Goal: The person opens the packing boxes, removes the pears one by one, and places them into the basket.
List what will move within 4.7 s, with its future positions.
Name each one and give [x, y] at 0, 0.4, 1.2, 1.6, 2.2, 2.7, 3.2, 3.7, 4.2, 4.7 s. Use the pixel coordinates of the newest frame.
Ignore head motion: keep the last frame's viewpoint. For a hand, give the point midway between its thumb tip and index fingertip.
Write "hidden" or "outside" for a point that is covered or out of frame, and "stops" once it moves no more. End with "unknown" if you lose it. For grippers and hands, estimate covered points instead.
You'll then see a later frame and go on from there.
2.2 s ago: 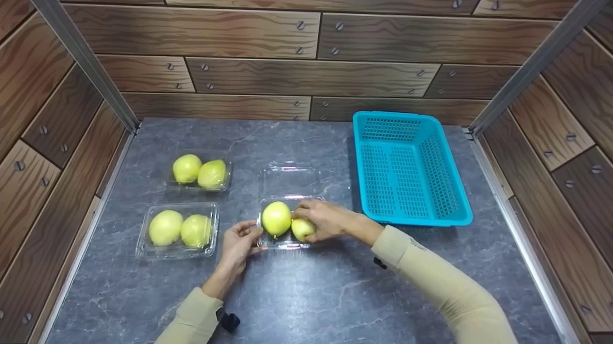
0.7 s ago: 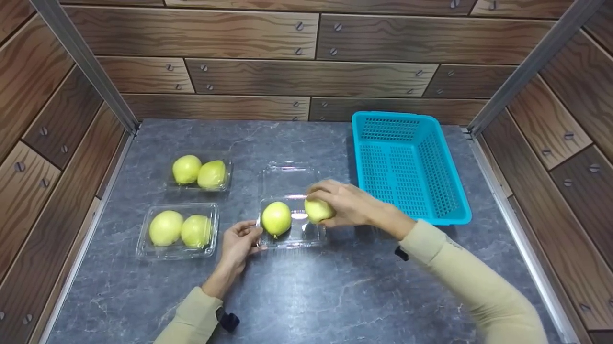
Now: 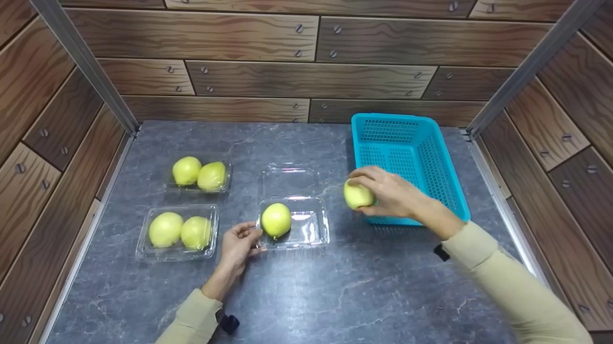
yellow-green pear: [359, 194] [390, 188] [415, 192] [414, 198] [417, 201] stops
right hand: [361, 202] [390, 195] [415, 197] [414, 202] [417, 203] [417, 204] [414, 201] [402, 195] [379, 194] [349, 203]

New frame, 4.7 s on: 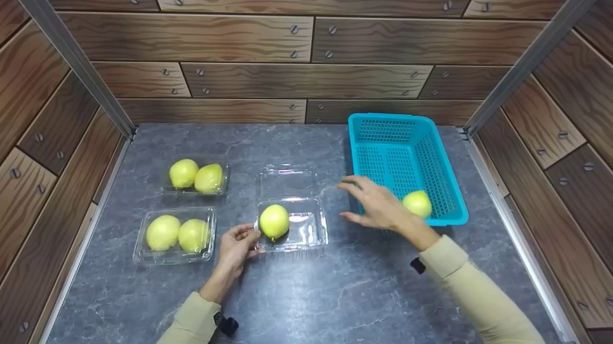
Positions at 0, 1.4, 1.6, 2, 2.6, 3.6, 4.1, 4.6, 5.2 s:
yellow-green pear: [274, 221] [274, 221] [274, 221] [274, 222] [274, 223] [278, 225] [286, 222] [304, 222] [341, 217]
right hand: [346, 204] [294, 228] [292, 229] [286, 229] [281, 232] [285, 233] [293, 230] [311, 230] [346, 224]

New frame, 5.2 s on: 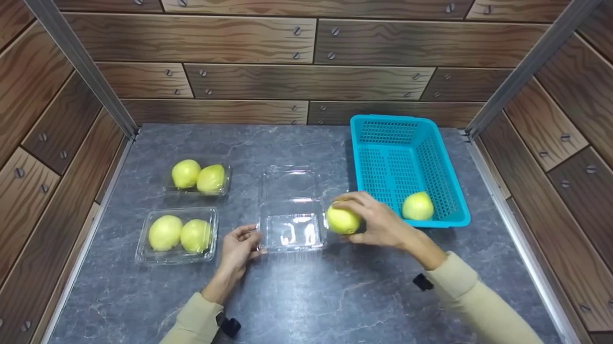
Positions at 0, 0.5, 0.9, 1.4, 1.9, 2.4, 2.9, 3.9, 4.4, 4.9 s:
yellow-green pear: [343, 218] [368, 208] [384, 196] [386, 196] [381, 199] [380, 203] stops
right hand: [348, 226] [371, 216] [384, 205] [386, 201] [382, 204] [381, 207] [380, 209] [382, 198] [371, 198] [348, 215]

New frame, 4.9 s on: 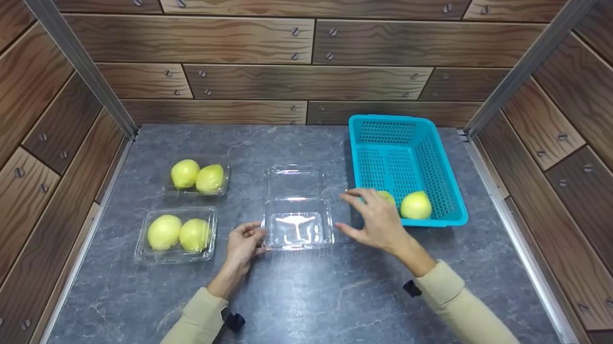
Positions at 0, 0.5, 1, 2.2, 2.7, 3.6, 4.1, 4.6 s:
clear plastic clamshell box: [298, 207] [299, 207] [301, 205] [306, 201] [308, 194] [312, 177] [315, 169] [318, 163]
left hand: [275, 231] [278, 230] [280, 229] [285, 224] [288, 216] [296, 198] [298, 189] [302, 181]
right hand: [346, 214] [325, 231] [312, 243] [312, 239] [317, 231] [326, 214] [327, 204] [331, 198]

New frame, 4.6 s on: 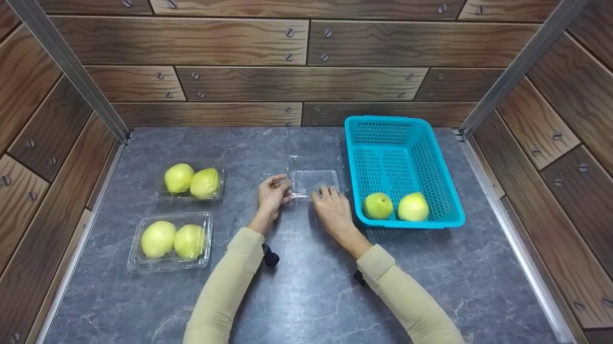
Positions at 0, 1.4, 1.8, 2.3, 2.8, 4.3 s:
left hand: [298, 184] [303, 173] [301, 174] [297, 180] [283, 193] [227, 187]
right hand: [328, 200] [332, 190] [331, 189] [326, 197] [342, 205] [378, 226]

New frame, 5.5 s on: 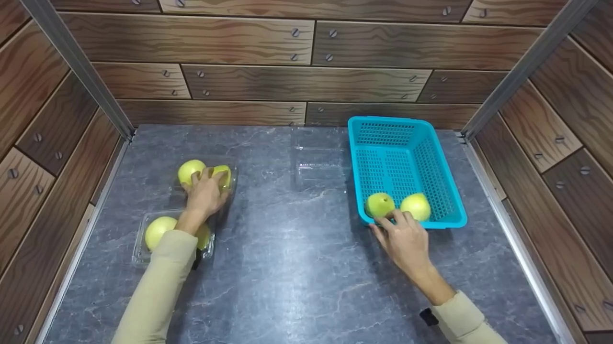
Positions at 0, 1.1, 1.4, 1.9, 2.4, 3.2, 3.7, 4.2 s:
clear plastic box with two pears: hidden [234, 186] [239, 188] [250, 196] [256, 202] [264, 211] [271, 218] [277, 224]

